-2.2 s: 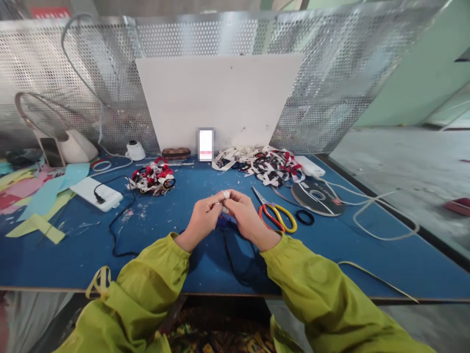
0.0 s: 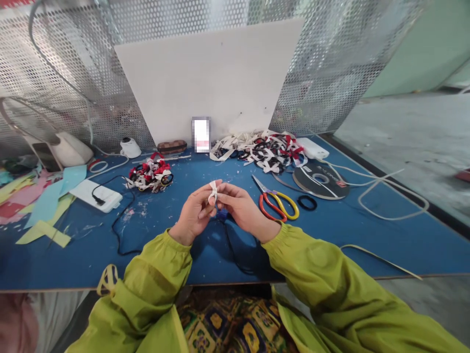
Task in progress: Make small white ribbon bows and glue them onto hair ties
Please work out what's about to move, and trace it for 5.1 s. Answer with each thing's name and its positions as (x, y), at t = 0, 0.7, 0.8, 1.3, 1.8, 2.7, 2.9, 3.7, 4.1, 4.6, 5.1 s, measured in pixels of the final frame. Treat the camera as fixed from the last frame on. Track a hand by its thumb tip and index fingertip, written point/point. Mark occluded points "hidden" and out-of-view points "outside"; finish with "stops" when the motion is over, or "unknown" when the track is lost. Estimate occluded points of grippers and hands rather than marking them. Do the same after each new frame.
small white ribbon bow: (214, 191) (211, 190) (210, 190) (215, 192) (218, 192) (216, 203) (213, 201) (220, 195) (217, 197) stops
left hand: (217, 192)/(222, 182) (210, 183)/(217, 181) (209, 183)/(215, 181) (216, 184)/(221, 184) (221, 193)/(224, 202) (204, 178)/(225, 197) (207, 177)/(228, 195) (218, 186)/(223, 193) (219, 190)/(217, 195) (213, 189)/(219, 197) (221, 191)/(224, 202)
right hand: (215, 194)/(217, 194) (216, 195)/(215, 201) (217, 197)/(217, 206) (223, 192)/(224, 201) (220, 194)/(225, 205) (221, 209)/(215, 204) (216, 201)/(219, 206) (222, 185)/(230, 192) (217, 189)/(224, 197) (221, 186)/(230, 198) (216, 193)/(225, 199)

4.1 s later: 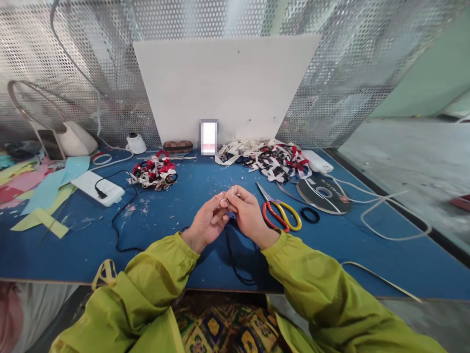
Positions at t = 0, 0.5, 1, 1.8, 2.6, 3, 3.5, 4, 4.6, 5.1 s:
small white ribbon bow: (224, 200) (227, 201) (227, 202) (230, 209) (220, 192) (218, 190) (223, 194) (223, 194) (225, 197) (227, 195)
left hand: (226, 193)/(224, 198) (220, 192)/(227, 200) (228, 195)/(230, 206) (235, 196)/(228, 205) (227, 195)/(221, 201) (224, 192)/(221, 198) (229, 197)/(224, 203) (228, 195)/(224, 202) (226, 202)/(226, 203) (222, 198)/(224, 199)
right hand: (226, 193)/(231, 201) (231, 190)/(238, 202) (225, 196)/(233, 203) (224, 195)/(231, 204) (227, 194)/(225, 189) (229, 191)/(229, 196) (230, 196)/(230, 203) (230, 193)/(231, 196) (229, 196)/(229, 202) (226, 194)/(230, 195)

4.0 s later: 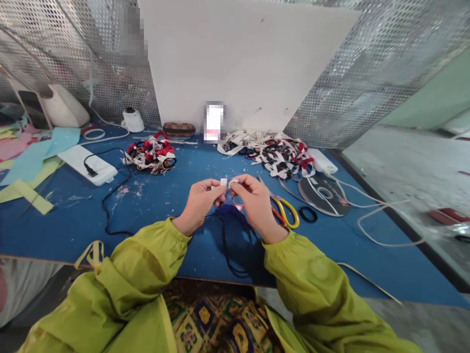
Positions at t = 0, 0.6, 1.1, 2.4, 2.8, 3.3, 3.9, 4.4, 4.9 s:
small white ribbon bow: (224, 183) (225, 188) (228, 185) (234, 190) (237, 188) (232, 183) (227, 184) stops
left hand: (229, 186)/(225, 193) (226, 192)/(226, 193) (222, 188)/(224, 189) (229, 189)/(237, 182) (230, 190)/(232, 190) (231, 185)/(229, 185) stops

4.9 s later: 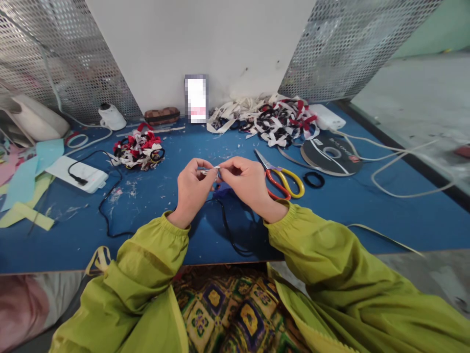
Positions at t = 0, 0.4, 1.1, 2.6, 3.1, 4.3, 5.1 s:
left hand: (218, 169)/(213, 169) (218, 169)/(216, 172) (220, 169)/(215, 173) (216, 168)/(214, 172) (216, 167)/(217, 172) (214, 172)/(222, 172) (217, 174)/(224, 175)

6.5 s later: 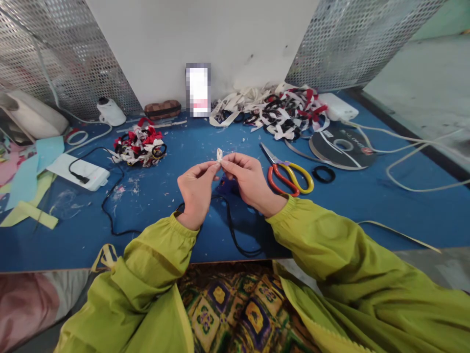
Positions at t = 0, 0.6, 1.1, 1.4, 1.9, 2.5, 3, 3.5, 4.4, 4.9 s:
small white ribbon bow: (220, 156) (220, 158) (222, 161) (223, 158) (221, 159) (222, 160) (224, 160) (222, 160) (225, 165) (227, 162)
left hand: (219, 162)/(219, 162) (218, 164)/(219, 167) (224, 160)/(223, 169) (225, 163)/(222, 167) (219, 164)/(220, 166) (232, 165)/(222, 171) (236, 165)/(223, 167) (224, 163)/(223, 166) (222, 161)/(219, 167) (223, 161)/(217, 166)
right hand: (221, 161)/(223, 167) (220, 164)/(222, 167) (222, 160)/(227, 166) (222, 160)/(228, 167) (222, 162)/(226, 168) (223, 161)/(228, 168) (224, 158)/(231, 165) (226, 160)/(228, 166) (233, 159)/(229, 167) (238, 157)/(235, 167)

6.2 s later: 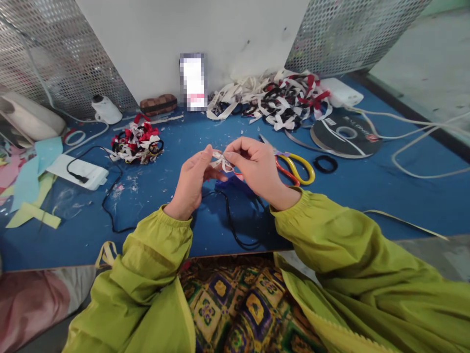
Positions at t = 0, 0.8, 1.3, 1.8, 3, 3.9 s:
left hand: (215, 144)/(222, 159) (219, 150)/(218, 159) (217, 156)/(214, 165) (224, 162)/(220, 159) (227, 165)/(225, 165) (221, 156)/(220, 163)

